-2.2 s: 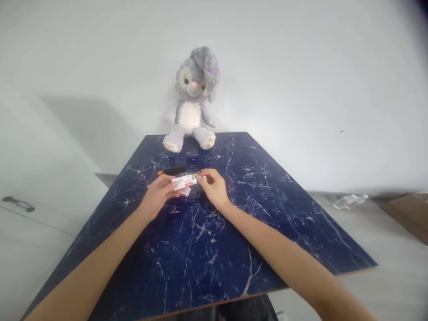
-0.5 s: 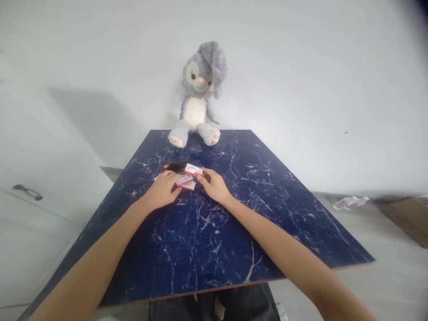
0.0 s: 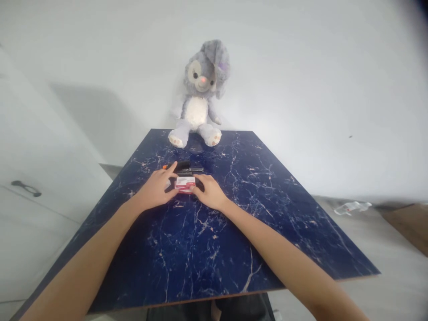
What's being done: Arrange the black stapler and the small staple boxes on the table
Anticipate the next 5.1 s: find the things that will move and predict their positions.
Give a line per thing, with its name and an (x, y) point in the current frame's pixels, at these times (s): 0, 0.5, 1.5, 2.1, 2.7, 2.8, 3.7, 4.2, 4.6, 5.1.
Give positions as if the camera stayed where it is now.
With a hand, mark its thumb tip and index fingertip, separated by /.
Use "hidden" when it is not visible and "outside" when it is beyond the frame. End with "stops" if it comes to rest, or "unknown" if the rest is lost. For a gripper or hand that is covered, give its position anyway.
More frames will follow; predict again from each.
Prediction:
red and white staple box: (185, 181) (184, 181) (178, 174) (178, 174) (178, 174) (178, 174) (176, 180) (176, 178) (180, 176) (179, 176)
red and white staple box: (185, 187) (183, 186) (178, 180) stops
red and white staple box: (186, 192) (182, 189) (179, 185) stops
left hand: (175, 188)/(176, 163) (160, 184)/(166, 177) (166, 181)/(161, 161) (156, 171)/(158, 167) (163, 174)/(157, 163) (163, 174)/(158, 163) (160, 182)/(162, 168) (164, 182)/(164, 169) (164, 180)/(159, 178) (161, 184)/(157, 181)
right hand: (191, 187)/(191, 175) (190, 192)/(186, 178) (200, 170)/(201, 167) (200, 175)/(204, 168) (195, 178)/(193, 166) (194, 179)/(191, 167) (185, 185)/(182, 175) (180, 184)/(181, 174) (183, 179)/(186, 173) (181, 184)/(187, 178)

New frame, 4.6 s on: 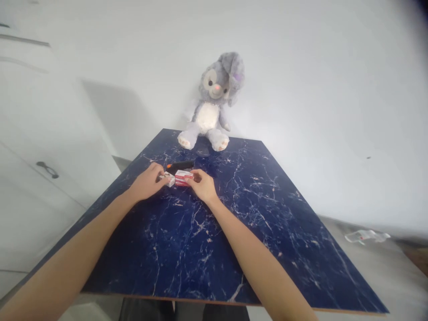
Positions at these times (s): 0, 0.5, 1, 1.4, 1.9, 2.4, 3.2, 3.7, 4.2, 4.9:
black stapler with orange tip: (181, 166) (181, 166) (181, 166) (181, 166) (181, 166) (181, 164) (179, 166) (178, 168) (200, 182) (201, 185)
red and white staple box: (184, 175) (183, 174) (181, 177) (180, 175) (181, 174) (182, 172) (182, 174) (182, 176) (204, 192) (204, 196)
red and white staple box: (183, 180) (182, 180) (180, 182) (180, 180) (181, 179) (182, 178) (180, 179) (180, 180) (201, 198) (203, 200)
red and white staple box: (182, 185) (181, 184) (179, 187) (179, 185) (180, 183) (182, 182) (179, 183) (179, 184) (200, 203) (201, 204)
white staple box with dark picture: (168, 179) (167, 178) (166, 180) (165, 177) (166, 176) (166, 177) (165, 176) (165, 177) (183, 193) (185, 200)
left hand: (168, 177)/(164, 175) (165, 180)/(161, 177) (169, 181)/(166, 176) (168, 180)/(167, 165) (168, 180)/(170, 167) (171, 183)/(168, 165) (170, 180)/(168, 164) (173, 185)/(169, 164) (189, 198)/(190, 176) (189, 194)/(192, 182)
right hand: (187, 178)/(190, 173) (184, 183)/(190, 178) (183, 186)/(189, 181) (182, 186)/(188, 180) (186, 185)/(186, 178) (196, 175)/(194, 164) (186, 177)/(190, 163) (182, 185)/(190, 161) (208, 199)/(211, 175) (212, 203)/(209, 197)

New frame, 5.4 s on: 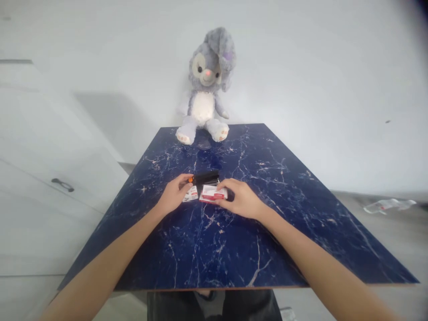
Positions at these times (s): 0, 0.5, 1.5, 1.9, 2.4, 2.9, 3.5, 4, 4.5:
red and white staple box: (214, 192) (236, 166) (215, 188) (205, 192) (201, 188) (201, 192) (200, 187) (203, 193) (202, 189)
red and white staple box: (213, 197) (226, 176) stops
left hand: (192, 185)/(193, 178) (189, 188)/(192, 179) (194, 187)/(197, 176) (199, 191)/(203, 185) (198, 191)/(199, 180) (194, 189)/(196, 179) (195, 187)/(195, 178) (197, 194)/(198, 181) (195, 189)/(195, 177)
right hand: (219, 199)/(219, 191) (235, 174)/(239, 168) (218, 195)/(218, 184) (212, 200)/(210, 185) (215, 196)/(211, 189) (210, 202)/(213, 198) (213, 195)/(215, 195) (216, 195)/(214, 194) (212, 197)/(212, 194)

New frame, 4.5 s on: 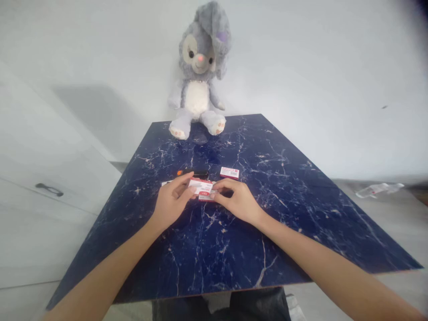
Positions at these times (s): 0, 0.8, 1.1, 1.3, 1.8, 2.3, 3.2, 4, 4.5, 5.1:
red and white staple box: (201, 187) (199, 186) (197, 185) (199, 186) (201, 188) (206, 191) (207, 189) (209, 195) (209, 198) (211, 198)
left hand: (194, 188)/(193, 174) (193, 185)/(194, 179) (192, 185)/(190, 181) (195, 187)/(193, 182) (195, 189)/(194, 182) (201, 196)/(200, 187) (204, 197)/(202, 185) (208, 204)/(209, 186) (210, 208)/(212, 187) (212, 212)/(211, 186)
right hand: (213, 195)/(213, 192) (218, 190)/(216, 193) (224, 182)/(224, 185) (224, 182)/(225, 180) (219, 190)/(217, 191) (219, 188)/(217, 189) (222, 182)/(223, 186) (222, 183)/(220, 188) (221, 186)/(218, 190) (228, 178)/(228, 175)

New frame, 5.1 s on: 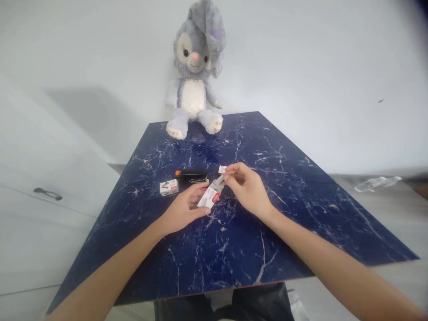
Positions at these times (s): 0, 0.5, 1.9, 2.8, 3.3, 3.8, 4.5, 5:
red and white staple box: (209, 197) (206, 196) (204, 195) (205, 197) (205, 210) (206, 213) stops
silver strip of staples: (219, 180) (212, 183) hidden hidden (211, 193) (223, 188) (226, 180) hidden
left hand: (210, 211)/(209, 185) (210, 209)/(208, 183) (205, 201)/(204, 182) (205, 203)/(204, 180) (208, 209)/(211, 199) (184, 183)/(185, 171) (179, 183)/(180, 175) (185, 187)/(183, 181)
right hand: (225, 176)/(226, 173) (226, 184)/(217, 183) (221, 192)/(207, 187) (218, 191)/(207, 192) (219, 190)/(215, 187) (226, 192)/(223, 187) (227, 179)/(228, 178) (219, 186)/(216, 172)

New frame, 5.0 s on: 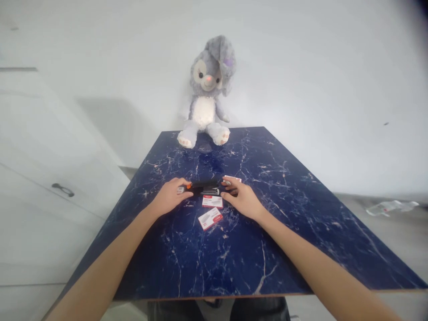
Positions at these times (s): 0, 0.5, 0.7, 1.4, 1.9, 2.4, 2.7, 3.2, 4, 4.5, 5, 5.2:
right hand: (224, 193)/(222, 180) (219, 195)/(218, 190) (219, 194)/(218, 189) (218, 194)/(219, 189) (219, 195)/(220, 189) (221, 195)/(220, 190) (219, 195)/(218, 187) (231, 194)/(232, 190) (231, 184)/(227, 180) (224, 192)/(221, 191) (236, 187)/(234, 178) (234, 189)/(232, 182)

